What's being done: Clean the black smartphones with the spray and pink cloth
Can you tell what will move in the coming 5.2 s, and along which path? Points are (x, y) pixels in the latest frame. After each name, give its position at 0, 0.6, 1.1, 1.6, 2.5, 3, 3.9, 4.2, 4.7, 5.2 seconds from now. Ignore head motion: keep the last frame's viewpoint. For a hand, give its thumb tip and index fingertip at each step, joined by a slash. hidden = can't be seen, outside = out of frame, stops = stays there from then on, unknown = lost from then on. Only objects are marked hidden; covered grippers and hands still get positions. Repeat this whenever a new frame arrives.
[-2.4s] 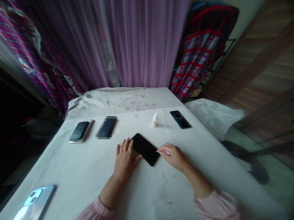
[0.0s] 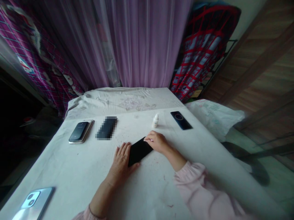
black smartphone: (139, 151) (137, 145) (135, 148) (138, 144) (139, 153) stops
pink cloth: (149, 140) (159, 143) (149, 135) (128, 155) (155, 140) (152, 140) (153, 142) (160, 151) (154, 145) (155, 143)
left hand: (138, 162)/(132, 145) (134, 152)/(134, 149) (129, 159)/(133, 152) (129, 159)/(133, 157) (129, 158)/(127, 149) (140, 165)/(133, 148) (139, 164)/(133, 148) (141, 162)/(133, 147) (140, 170)/(133, 149) (138, 169)/(133, 149)
right hand: (147, 140)/(143, 141) (156, 136)/(153, 135) (148, 134)/(143, 132) (129, 157)/(121, 159) (153, 138)/(150, 138) (150, 139)/(146, 138) (153, 141)/(148, 140) (161, 150)/(155, 147) (156, 148)/(149, 145) (158, 145)/(150, 142)

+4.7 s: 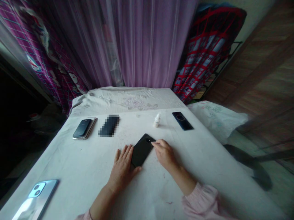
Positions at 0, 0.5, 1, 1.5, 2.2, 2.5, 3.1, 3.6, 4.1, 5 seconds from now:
pink cloth: (154, 144) (156, 142) (151, 144) (148, 145) (146, 140) (152, 144) (149, 143) (150, 138) (159, 138) (144, 140)
left hand: (140, 167)/(134, 147) (139, 167)/(134, 147) (138, 166)/(134, 147) (138, 166)/(134, 147) (139, 167)/(135, 147) (140, 166)/(135, 147) (139, 167)/(135, 148) (138, 167)/(135, 147) (136, 168)/(138, 147) (138, 155)/(135, 140)
right hand: (156, 146)/(149, 143) (159, 144)/(151, 140) (153, 146)/(146, 145) (149, 147)/(144, 147) (147, 141)/(142, 143) (153, 145)/(147, 145) (150, 144)/(145, 145) (150, 139)/(144, 140) (159, 138)/(154, 135) (147, 143)/(142, 141)

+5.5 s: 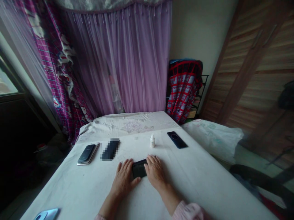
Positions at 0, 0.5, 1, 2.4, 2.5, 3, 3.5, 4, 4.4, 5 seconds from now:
black smartphone: (142, 168) (143, 167) (141, 170) (149, 166) stops
pink cloth: (147, 161) (150, 159) hidden (136, 165) (141, 167) (138, 167) (154, 167) (138, 176) (136, 177) (143, 174)
left hand: (138, 178)/(134, 163) (138, 179)/(135, 163) (139, 180)/(134, 163) (136, 181)/(134, 164) (136, 182)/(134, 163) (137, 182)/(134, 164) (137, 182)/(134, 164) (134, 182)/(135, 164) (131, 177)/(134, 164) (132, 180)/(135, 163)
right hand: (146, 163)/(145, 157) (154, 162)/(148, 159) (143, 169)/(140, 163) (136, 176)/(132, 168) (143, 175)/(138, 168) (139, 174)/(135, 167) (157, 177)/(151, 168) (142, 189)/(135, 178) (138, 191)/(133, 180) (146, 186)/(140, 176)

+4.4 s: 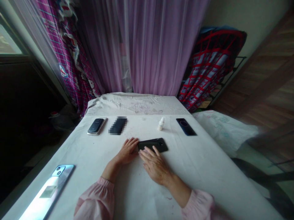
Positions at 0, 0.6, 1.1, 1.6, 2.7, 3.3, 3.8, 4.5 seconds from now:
pink cloth: (141, 152) (148, 151) (162, 148) hidden hidden hidden (157, 149) (164, 146)
left hand: (135, 152)/(139, 141) (136, 154)/(140, 141) (144, 156)/(140, 141) (141, 153)/(140, 140) (140, 154)/(135, 135) (136, 155)/(138, 136) (140, 155)/(139, 137) (141, 152)/(140, 138)
right hand: (142, 164)/(138, 154) (150, 161)/(145, 152) (164, 158)/(159, 149) (159, 144)/(157, 138) (140, 149)/(136, 143) (143, 148)/(140, 142) (159, 161)/(154, 151) (164, 153)/(161, 146)

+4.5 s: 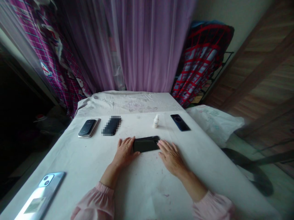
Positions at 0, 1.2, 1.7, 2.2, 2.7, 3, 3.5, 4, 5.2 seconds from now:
pink cloth: (159, 144) (154, 139) (154, 138) (154, 139) (162, 148) (162, 143) (155, 138) (139, 139) (159, 141)
right hand: (160, 151)/(157, 143) (151, 146)/(150, 140) (150, 144)/(149, 139) (151, 145)/(150, 141) (166, 152)/(159, 148) (163, 141)/(162, 136) (156, 143)/(153, 137) (140, 143)/(138, 137) (160, 147)/(157, 137)

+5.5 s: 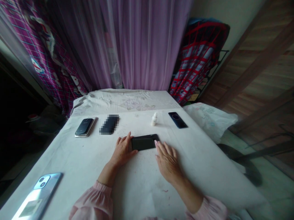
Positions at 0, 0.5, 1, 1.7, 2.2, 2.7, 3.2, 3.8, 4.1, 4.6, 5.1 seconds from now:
black smartphone: (145, 142) (145, 142) (145, 142) (144, 142) (138, 141) (144, 143) (141, 147) (140, 147) (140, 147) (140, 146) (144, 145)
pink cloth: (156, 144) (147, 145) (140, 146) (154, 137) (152, 151) (161, 142) (148, 137) (149, 136) (146, 138) (140, 141) (134, 145)
left hand: (135, 150)/(132, 132) (133, 151)/(131, 132) (133, 150)/(130, 132) (131, 150)/(131, 132) (129, 140)/(128, 136) (142, 155)/(139, 135) (136, 157)/(133, 142) (134, 156)/(133, 142) (134, 156)/(133, 141) (131, 156)/(131, 142) (131, 156)/(130, 142)
right hand: (159, 156)/(155, 143) (150, 156)/(146, 143) (141, 157)/(138, 144) (155, 141)/(151, 135) (151, 158)/(149, 149) (160, 139)/(158, 137) (150, 140)/(147, 135) (150, 141)/(146, 136) (144, 143)/(144, 136) (151, 140)/(150, 134) (132, 156)/(131, 145)

